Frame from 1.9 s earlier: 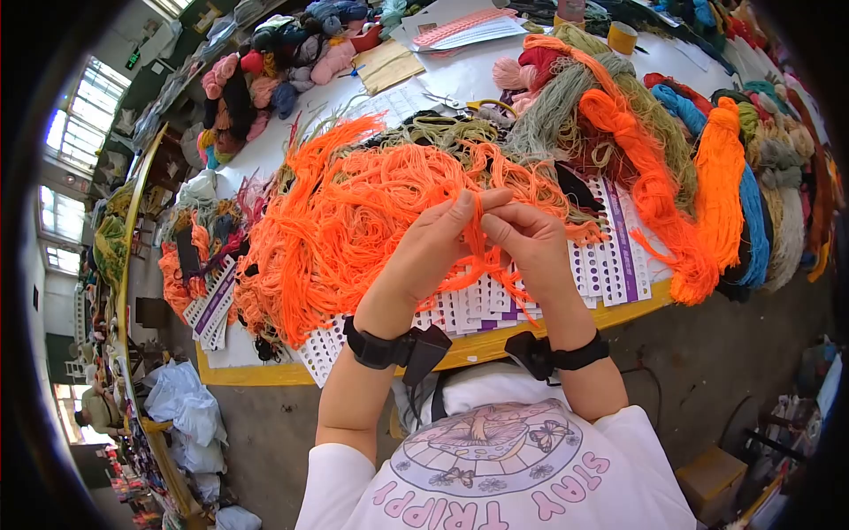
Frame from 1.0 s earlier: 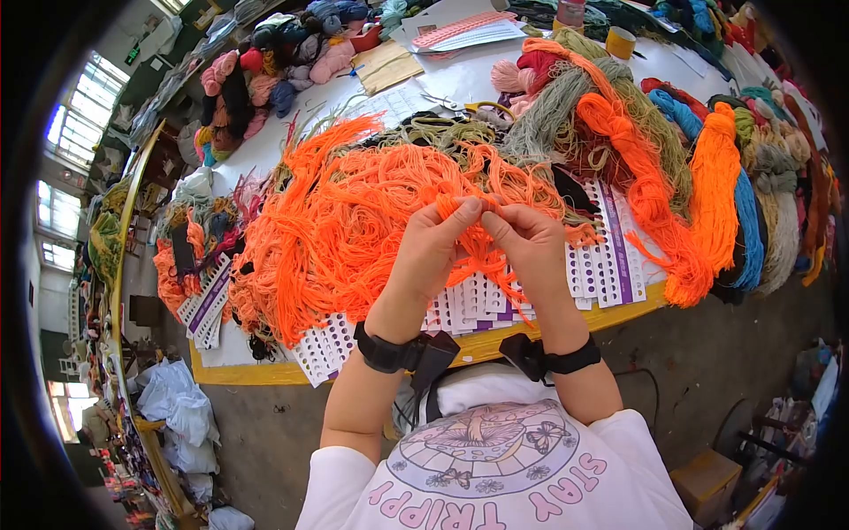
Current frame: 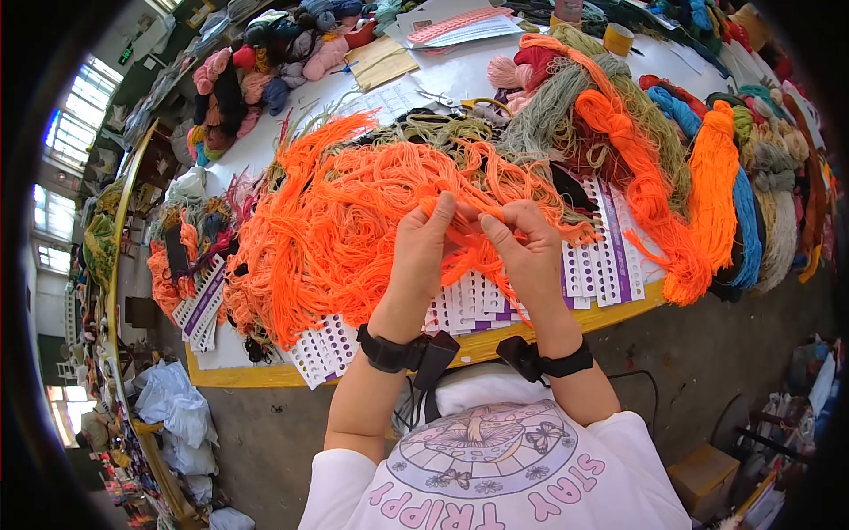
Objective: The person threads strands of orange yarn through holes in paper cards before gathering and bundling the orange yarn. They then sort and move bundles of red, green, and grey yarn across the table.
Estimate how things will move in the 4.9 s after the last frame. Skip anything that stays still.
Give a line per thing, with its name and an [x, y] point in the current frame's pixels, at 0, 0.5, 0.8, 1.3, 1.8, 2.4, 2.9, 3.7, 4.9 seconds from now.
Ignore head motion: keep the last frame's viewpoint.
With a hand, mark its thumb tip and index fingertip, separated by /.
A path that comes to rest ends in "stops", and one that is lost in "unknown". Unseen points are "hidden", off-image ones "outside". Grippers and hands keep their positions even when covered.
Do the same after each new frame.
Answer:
long bunch of bright orange yarn: [329, 225] [315, 253] [331, 241] [396, 252] [391, 252] [393, 253] [398, 249] [362, 229] [315, 248]
orange yarn strand: hidden [626, 279] [707, 332] [638, 289] [645, 282] [644, 286] [638, 286] [469, 229] hidden
white and purple punched paper card: [608, 249] [608, 249] [608, 249] [608, 249] [603, 259] [598, 263] [587, 265] [577, 265] [575, 266]
left hand: [447, 195]/[466, 212] [215, 246]/[217, 244] [251, 201]/[262, 200] [571, 248]/[570, 246] [570, 247]/[565, 254] [569, 244]/[572, 248] [543, 228]/[553, 235] [328, 182]/[348, 185] [435, 191]/[498, 212]
right hand: [487, 223]/[487, 221] [760, 298]/[759, 310] [762, 296]/[760, 287] [582, 251]/[574, 246] [588, 239]/[582, 243] [580, 249]/[582, 243] [578, 244]/[583, 248] [568, 234]/[567, 232] [472, 236]/[468, 231]

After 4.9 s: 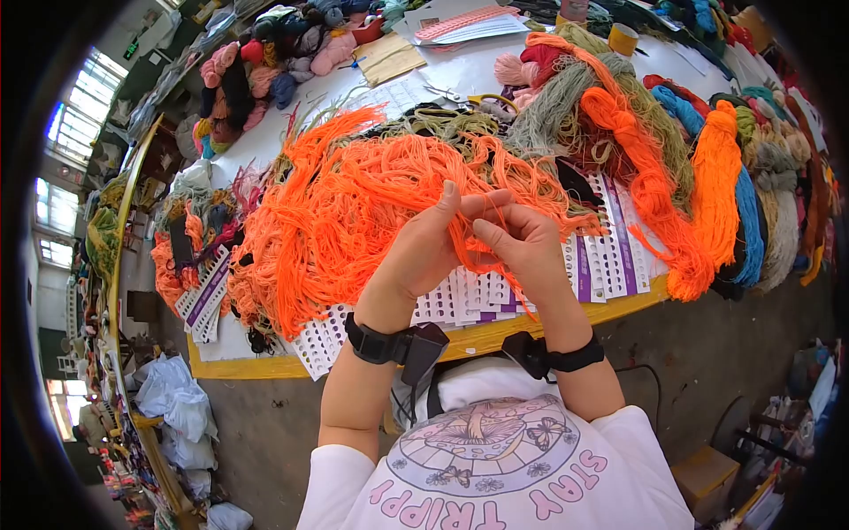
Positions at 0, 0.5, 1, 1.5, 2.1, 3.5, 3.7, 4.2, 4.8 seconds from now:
long bunch of bright orange yarn: [325, 232] [331, 221] [325, 228] [325, 220] [302, 259] [424, 220] stops
orange yarn strand: hidden hidden hidden hidden [676, 325] [628, 276] [625, 274] [599, 226] [597, 237]
white and purple punched paper card: [578, 258] [578, 258] [578, 258] [578, 258] [578, 258] [578, 258] [598, 263] stops
left hand: [446, 177]/[506, 200] [444, 178]/[506, 201] [452, 181]/[505, 205] [430, 198]/[449, 192] [185, 234]/[188, 228] [576, 225]/[576, 223] [589, 238]/[583, 237] [572, 243]/[569, 247] [580, 237]/[579, 241]
right hand: [481, 222]/[477, 219] [478, 230]/[477, 222] [470, 238]/[470, 234] [520, 213]/[513, 212] [788, 336]/[786, 346] [608, 226]/[599, 224] [611, 224]/[601, 223] [601, 232]/[599, 233] [594, 245]/[593, 239]

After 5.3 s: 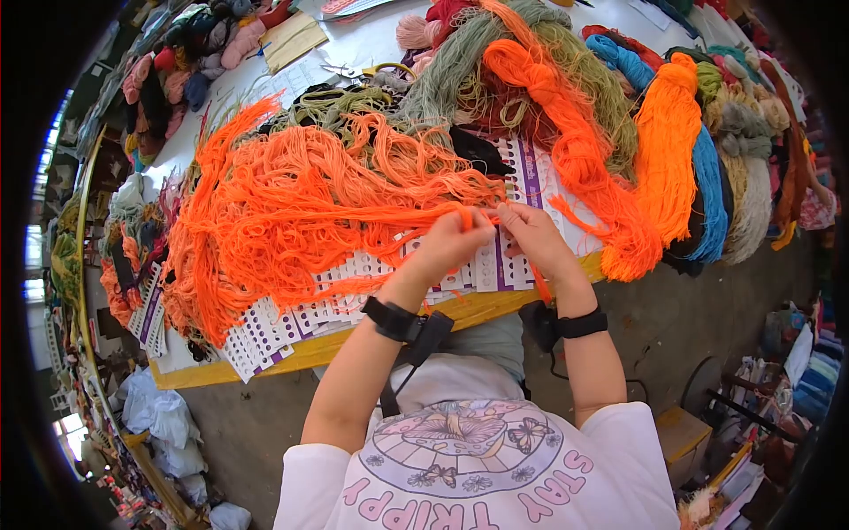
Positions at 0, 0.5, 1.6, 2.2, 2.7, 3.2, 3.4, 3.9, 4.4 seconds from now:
long bunch of bright orange yarn: [292, 223] [285, 210] [213, 252] [219, 249] [220, 246] [224, 242] [258, 232] [271, 217] [306, 217]
orange yarn strand: [531, 265] [377, 206] hidden hidden hidden hidden hidden hidden hidden
orange yarn strand: hidden hidden hidden hidden hidden [386, 208] [497, 261] [684, 288] [517, 217]
left hand: [485, 227]/[486, 231] [238, 175]/[240, 182] [344, 209]/[372, 203] [351, 218]/[369, 207] [345, 216]/[369, 210] [279, 195]/[300, 191] [191, 223]/[188, 224] [362, 193]/[379, 189] [507, 216]/[506, 217]
right hand: [497, 211]/[496, 225] [503, 210]/[499, 210] [381, 233]/[378, 227] [380, 226]/[377, 225] [365, 235]/[369, 224] [482, 216]/[472, 215] [687, 277]/[685, 289] [617, 235]/[592, 229] [518, 221]/[515, 217]

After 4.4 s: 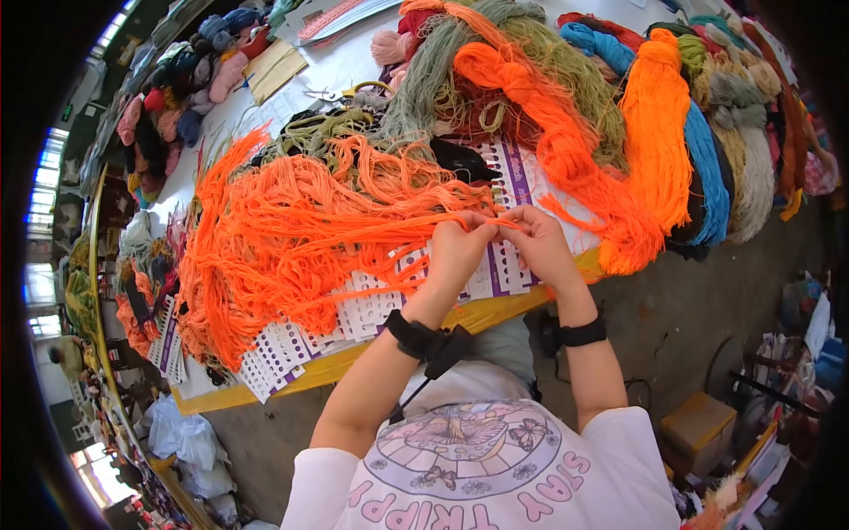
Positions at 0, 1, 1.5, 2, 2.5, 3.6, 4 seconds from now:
long bunch of bright orange yarn: [299, 245] [304, 243] [301, 240] [270, 243] [219, 279] [233, 289] [234, 290]
orange yarn strand: [504, 223] [503, 220] [502, 231] [374, 230] hidden hidden hidden
white and purple punched paper card: [501, 254] [508, 251] [503, 253] [505, 241] [519, 233] stops
left hand: [493, 223]/[493, 224] [475, 216]/[478, 217] [477, 216]/[474, 228] [233, 214]/[255, 212] [297, 241]/[326, 233] [346, 253]/[366, 246] [339, 256]/[358, 245]
right hand: [505, 227]/[502, 223] [503, 226]/[508, 219] [511, 209]/[510, 213] [496, 210]/[497, 202] [346, 264]/[351, 244] [374, 276]/[373, 265] [374, 268]/[373, 262]

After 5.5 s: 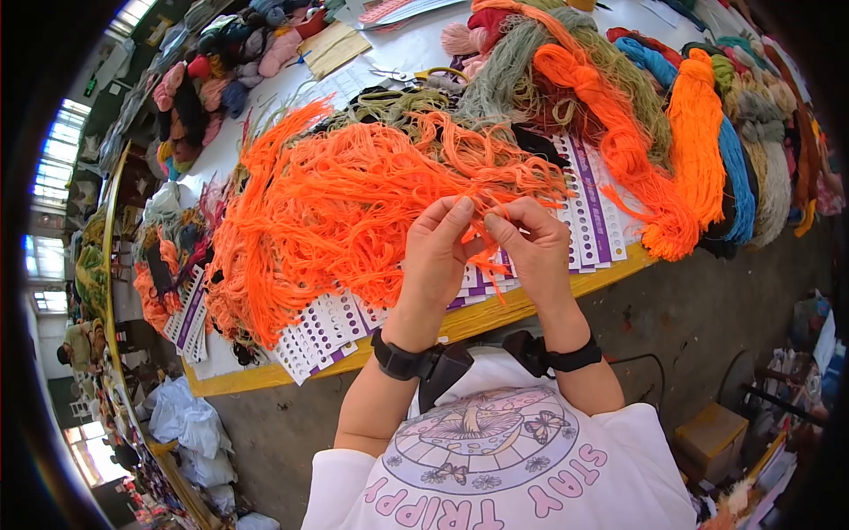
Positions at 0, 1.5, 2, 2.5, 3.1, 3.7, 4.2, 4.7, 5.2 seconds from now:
long bunch of bright orange yarn: [332, 219] [314, 234] [339, 214] [406, 196] [393, 205] [394, 205] [389, 200] stops
orange yarn strand: hidden [629, 237] [615, 219] [604, 206] [592, 197] [592, 196] [592, 199] [594, 200] [617, 193]
white and purple punched paper card: [588, 220] [588, 220] [588, 220] [588, 220] [594, 224] [596, 224] [591, 223] [593, 219] [610, 195]
left hand: [459, 202]/[471, 202] [219, 223]/[224, 206] [208, 183]/[215, 180] [591, 202]/[590, 203] [577, 200]/[571, 203] [576, 197]/[571, 197] [548, 191]/[544, 196] [533, 177]/[542, 182] [554, 181]/[562, 182]
right hand: [491, 220]/[491, 216] [752, 263]/[752, 272] [745, 256]/[736, 252] [603, 206]/[593, 203] [596, 202]/[594, 201] [588, 202]/[586, 199] [583, 203]/[584, 201] [588, 199]/[592, 210] [634, 185]/[628, 201]

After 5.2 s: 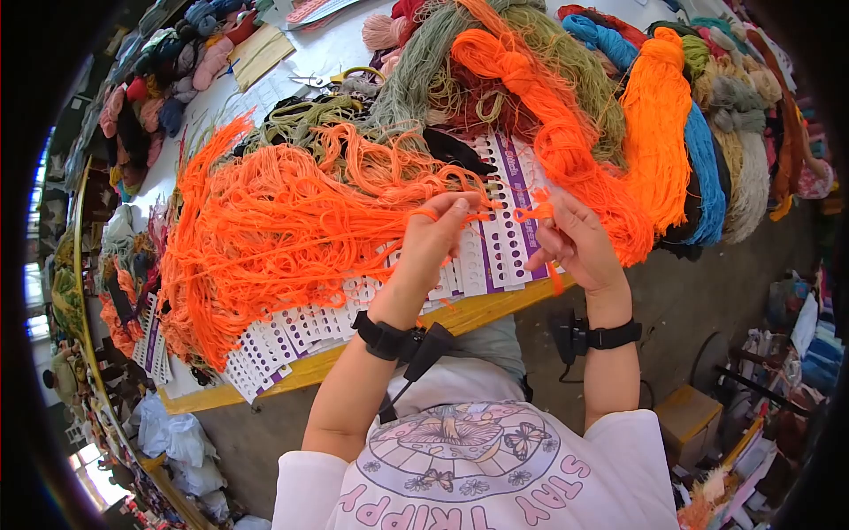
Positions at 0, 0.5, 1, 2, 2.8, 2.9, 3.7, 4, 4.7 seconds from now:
orange yarn strand: [536, 212] [527, 242] [527, 235] [515, 240] [547, 219] [523, 228] [529, 201] [522, 205] [516, 209]
left hand: [463, 199]/[477, 196] [494, 219]/[518, 228] [499, 236]/[505, 245] [483, 209]/[516, 219] [503, 228]/[503, 223] [514, 227]/[515, 224] [501, 217]/[491, 218] [496, 209]/[498, 214] [496, 206]/[496, 211]
right hand: [559, 202]/[551, 221] [557, 230]/[547, 248] [559, 224]/[552, 242] [500, 246]/[510, 229] [566, 210]/[548, 215] [536, 216]/[517, 222] [524, 207]/[519, 213] [517, 213]/[522, 210] [514, 218]/[517, 213]

